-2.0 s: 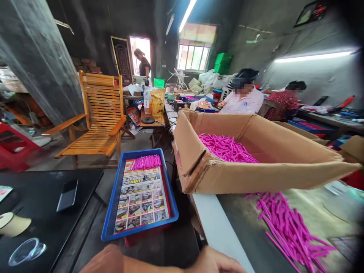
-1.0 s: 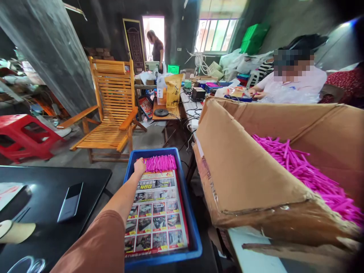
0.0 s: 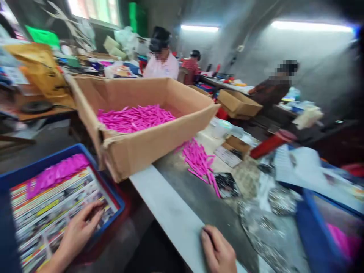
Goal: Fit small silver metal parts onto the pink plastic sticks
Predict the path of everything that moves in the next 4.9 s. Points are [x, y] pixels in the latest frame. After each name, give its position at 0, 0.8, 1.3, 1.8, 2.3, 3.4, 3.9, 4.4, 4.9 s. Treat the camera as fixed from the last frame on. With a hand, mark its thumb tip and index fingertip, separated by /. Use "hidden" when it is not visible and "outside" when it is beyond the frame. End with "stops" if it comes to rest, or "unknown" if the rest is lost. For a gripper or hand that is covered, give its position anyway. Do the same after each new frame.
pink plastic stick: hidden hidden hidden hidden [217, 188] [213, 188] [234, 199] [229, 206] [227, 210]
small black part: hidden hidden hidden hidden hidden [233, 186] [239, 201] [237, 208] [233, 211]
left hand: [102, 210]/[103, 206] [207, 177]/[207, 181] [216, 186]/[215, 189] [216, 189]/[219, 191] [215, 189]/[220, 191] [219, 191]/[221, 189] [245, 208]/[240, 203] [238, 211]/[237, 214] [228, 211]/[231, 221]
right hand: [205, 235]/[200, 232] [209, 234]/[203, 234] [209, 233]/[203, 231] [229, 222]/[222, 221] [239, 188]/[234, 187] [235, 188]/[234, 193] [243, 202]/[240, 205] [241, 210]/[238, 211] [238, 212]/[233, 212]

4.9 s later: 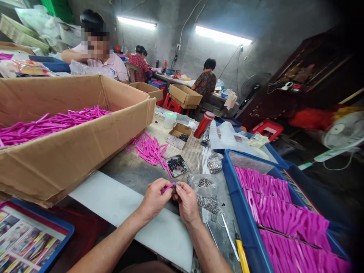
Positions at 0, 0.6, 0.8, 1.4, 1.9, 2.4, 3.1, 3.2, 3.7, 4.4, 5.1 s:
left hand: [169, 189]/[171, 195] [170, 192]/[172, 198] [171, 192]/[172, 199] [169, 192]/[172, 198] [169, 193]/[174, 198] [169, 193]/[174, 198] [170, 193]/[174, 197] [169, 194]/[174, 195] [172, 193]/[174, 197] [172, 194]/[172, 204] [173, 195]/[173, 203]
right hand: [176, 186]/[175, 187] [176, 188]/[175, 192] stops

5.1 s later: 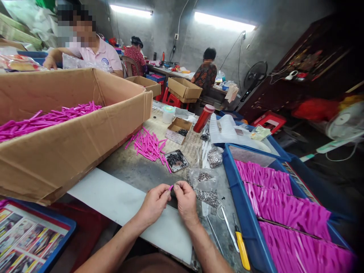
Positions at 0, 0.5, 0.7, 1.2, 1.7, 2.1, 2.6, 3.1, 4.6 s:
left hand: [171, 191]/[171, 198] [172, 190]/[170, 200] [171, 189]/[170, 199] [171, 190]/[172, 196] [172, 192]/[174, 195] [173, 192]/[174, 196] [173, 193]/[173, 199] [173, 193]/[173, 200] [170, 195]/[173, 189]
right hand: [176, 186]/[174, 188] [175, 185]/[174, 187] [187, 182]/[184, 182] [211, 176]/[206, 177] [203, 178]/[201, 181] [204, 177]/[201, 180] [202, 180]/[198, 183] [191, 197]/[187, 199] [189, 196]/[188, 200]

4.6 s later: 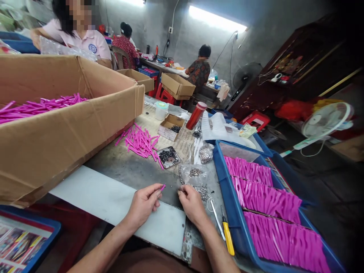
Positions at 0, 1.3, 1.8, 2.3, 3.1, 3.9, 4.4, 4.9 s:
pink plastic stick: [162, 187] [168, 190] stops
small silver metal part: [179, 190] [171, 190] hidden hidden hidden hidden [171, 189] hidden
left hand: [161, 191]/[165, 186] [165, 196]/[174, 189] stops
right hand: [180, 192]/[179, 196] [172, 189]/[171, 194] [171, 191]/[169, 194] [172, 189]/[170, 194] [173, 189]/[168, 196] [171, 190]/[168, 193] [173, 189]/[170, 195] [173, 190]/[172, 193]

